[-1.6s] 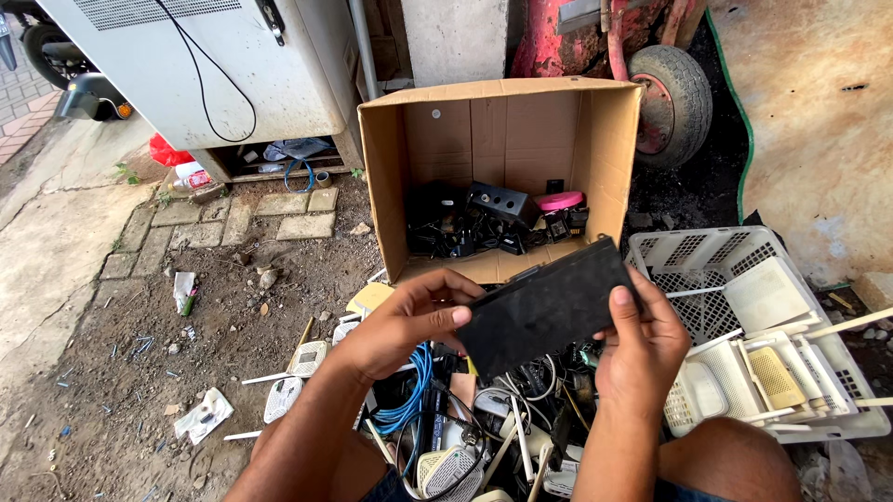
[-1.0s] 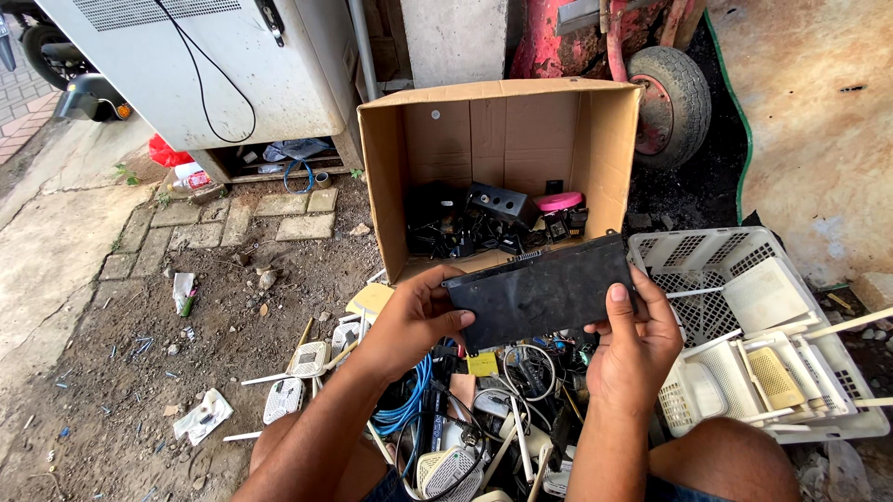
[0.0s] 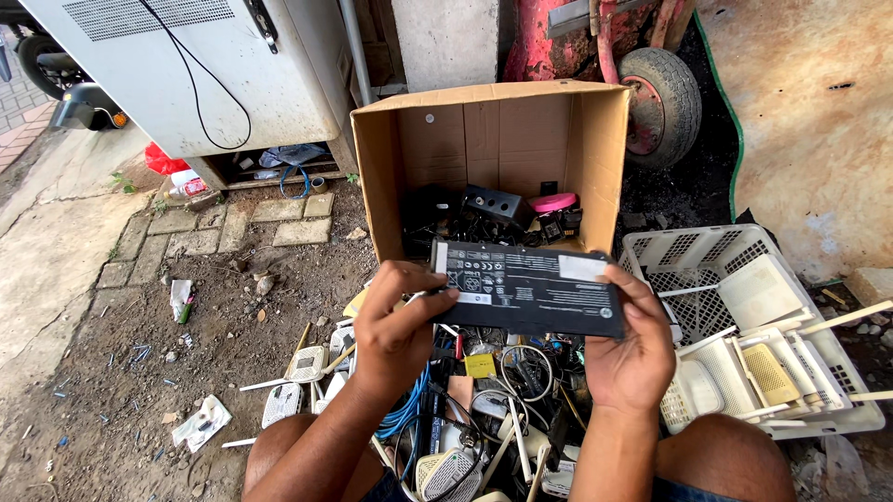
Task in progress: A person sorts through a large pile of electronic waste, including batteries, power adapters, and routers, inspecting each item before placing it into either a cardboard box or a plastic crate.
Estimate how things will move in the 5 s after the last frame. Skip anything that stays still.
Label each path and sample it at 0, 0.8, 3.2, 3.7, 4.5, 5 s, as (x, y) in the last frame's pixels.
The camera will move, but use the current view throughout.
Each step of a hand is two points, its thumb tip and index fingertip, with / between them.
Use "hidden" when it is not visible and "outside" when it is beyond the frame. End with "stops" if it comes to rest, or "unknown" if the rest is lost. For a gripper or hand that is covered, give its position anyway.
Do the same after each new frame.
black flat laptop battery: (527, 289) (461, 313) hidden hidden hidden hidden
black power adapter with bundled cord: hidden hidden (441, 356) (445, 382) (466, 341) (479, 340)
left hand: (443, 287)/(460, 301) (391, 295)/(407, 266) unknown
right hand: (630, 304)/(618, 266) (497, 359)/(496, 296) (446, 356)/(441, 348) (451, 389)/(445, 377) (473, 334)/(474, 334) (515, 287)/(503, 274)

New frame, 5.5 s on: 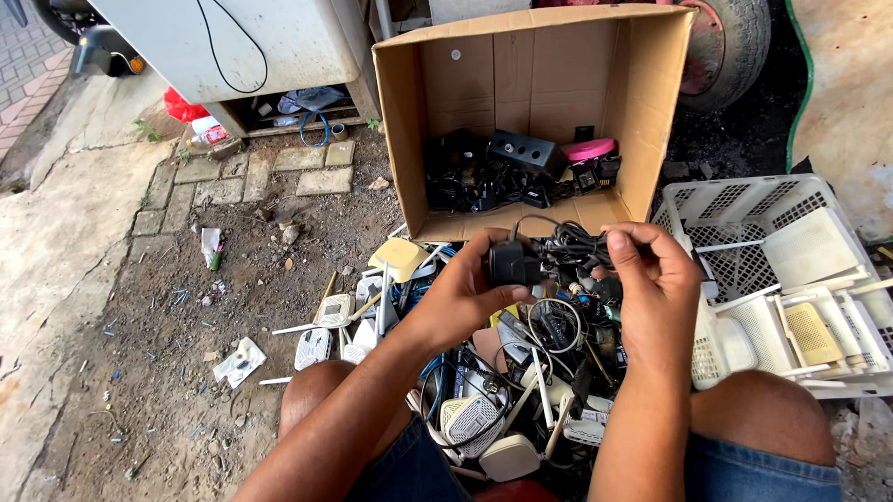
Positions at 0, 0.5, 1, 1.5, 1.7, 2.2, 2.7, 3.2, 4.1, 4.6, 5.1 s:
black power adapter with bundled cord: (516, 262) (518, 261) (506, 257) (511, 255) (534, 254) (531, 266) (531, 267) (507, 243) (496, 255) (533, 303) (535, 304)
left hand: (528, 293)/(531, 242) (545, 305)/(513, 212) (532, 296)/(498, 206) (523, 287)/(495, 217) (522, 280)/(471, 189) (520, 275)/(513, 218) (515, 273)/(510, 216) (495, 262)/(446, 184) (505, 280)/(506, 212) (535, 318)/(542, 285) (531, 312)/(541, 281)
right hand: (615, 236)/(607, 231) (548, 242)/(537, 219) (525, 276)/(517, 223) (503, 281)/(523, 224) (531, 273)/(544, 238) (527, 280)/(542, 248) (528, 280)/(542, 253) (501, 273)/(529, 250) (606, 259)/(620, 249) (593, 252)/(633, 218) (567, 286)/(550, 238)

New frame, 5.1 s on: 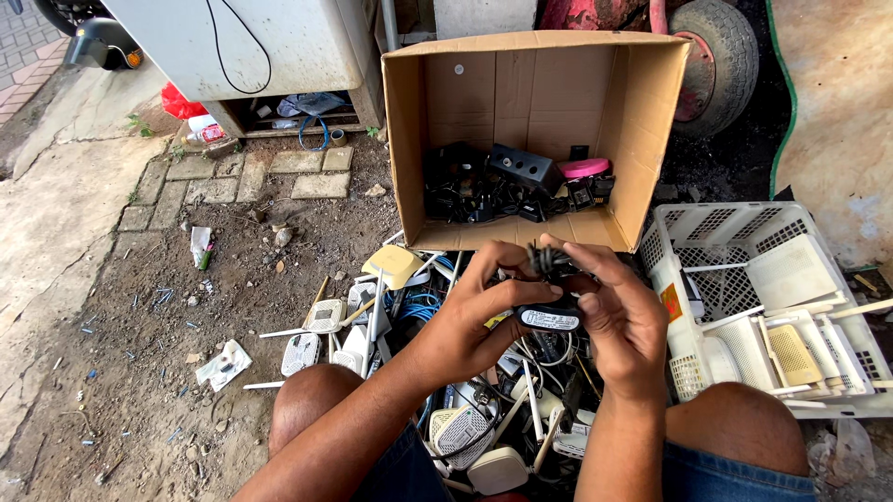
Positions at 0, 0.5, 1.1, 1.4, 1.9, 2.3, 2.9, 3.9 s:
black power adapter with bundled cord: (548, 312) (546, 305) (547, 306) (546, 305) (546, 306) (546, 306) (506, 248) (506, 251)
left hand: (544, 320)/(555, 289) (545, 310)/(557, 278) (547, 312)/(558, 281) (546, 311)/(558, 283) (546, 311)/(560, 283) (547, 312)/(557, 281) (510, 260)/(509, 251) (518, 260)/(504, 244)
right hand: (582, 296)/(564, 249) (583, 293)/(554, 257) (586, 292)/(557, 258) (584, 293)/(556, 259) (585, 293)/(559, 258) (583, 295)/(560, 260) (518, 304)/(538, 242) (510, 291)/(533, 241)

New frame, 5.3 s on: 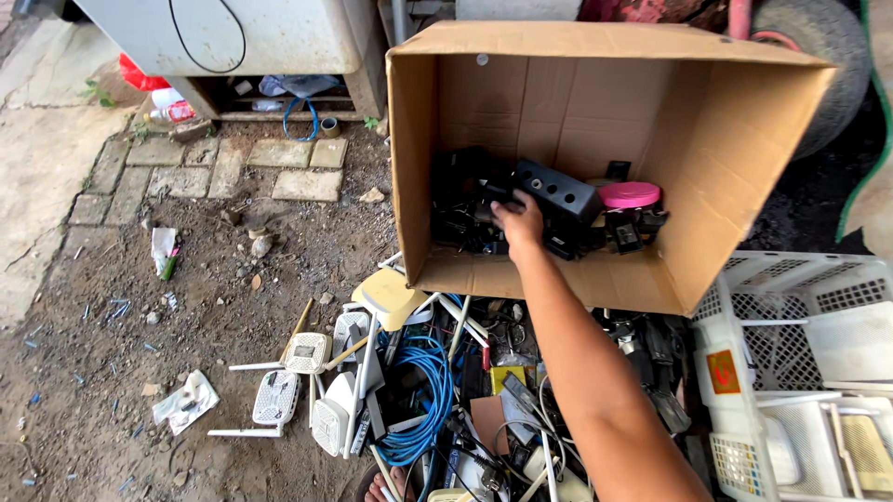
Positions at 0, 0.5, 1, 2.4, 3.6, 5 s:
black power adapter with bundled cord: (497, 199) (508, 223) hidden hidden hidden hidden
silver pouch battery with yellow edges: (520, 409) (520, 409) (520, 409) (506, 395) (639, 441) (659, 466)
right hand: (492, 204)/(516, 194) (511, 230)/(517, 210) (571, 386)/(576, 368) (512, 409)/(523, 395) outside/(682, 420) (623, 473)/(653, 393)

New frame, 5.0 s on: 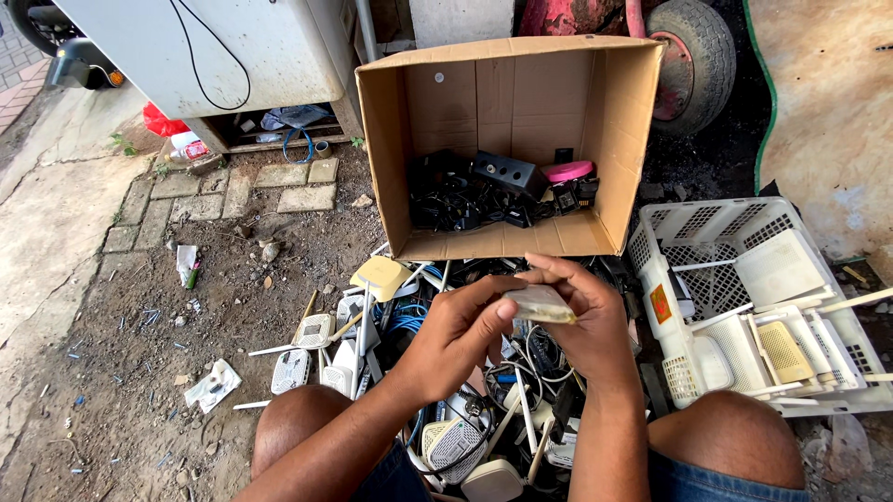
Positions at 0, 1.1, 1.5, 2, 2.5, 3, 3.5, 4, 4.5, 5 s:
silver pouch battery with yellow edges: (540, 304) (524, 284) (535, 282) (534, 285) (535, 285) (545, 288) (543, 288) (542, 283) (537, 280) (549, 293)
left hand: (511, 300)/(534, 284) (469, 280)/(489, 262) (494, 293)/(499, 273) (498, 294)/(506, 278) (507, 303)/(516, 290) (529, 319)/(536, 307) (502, 298)/(523, 265) (479, 277)/(528, 269) (496, 284)/(521, 279) (523, 332)/(542, 305)
right hand: (518, 313)/(531, 258) (546, 293)/(578, 251) (563, 284)/(590, 247) (539, 302)/(563, 279) (540, 301)/(559, 273) (581, 272)/(582, 232) (567, 280)/(581, 245) (571, 283)/(590, 252) (564, 283)/(584, 257) (556, 280)/(565, 257)

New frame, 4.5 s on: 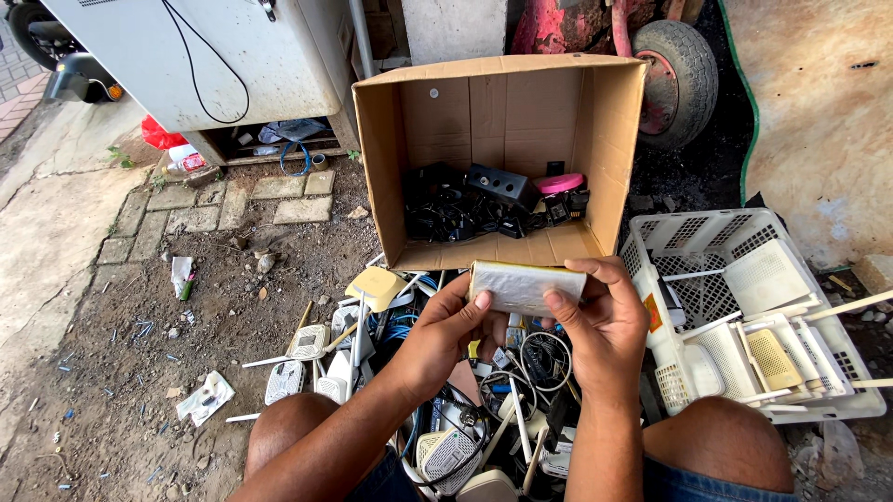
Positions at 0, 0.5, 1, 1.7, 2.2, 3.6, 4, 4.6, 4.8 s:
silver pouch battery with yellow edges: (526, 289) (538, 302) (533, 308) (489, 273) (488, 285) (415, 182) stops
flat pinkish-beige rectangular device: (465, 382) (465, 382) (465, 382) (465, 382) (465, 382) (465, 382) (461, 387) (463, 320) (472, 249)
left hand: (487, 293)/(511, 288) (513, 340)/(530, 313) (525, 337)/(523, 328) (477, 298)/(476, 291) (514, 493)/(539, 444) unknown
right hand: (553, 291)/(571, 267) (545, 289)/(553, 267) (563, 297)/(565, 283) (499, 315)/(506, 278) (501, 308)/(505, 291) (455, 267)/(451, 262) (470, 368)/(470, 361) (471, 316)/(477, 308) (488, 268)/(508, 246)

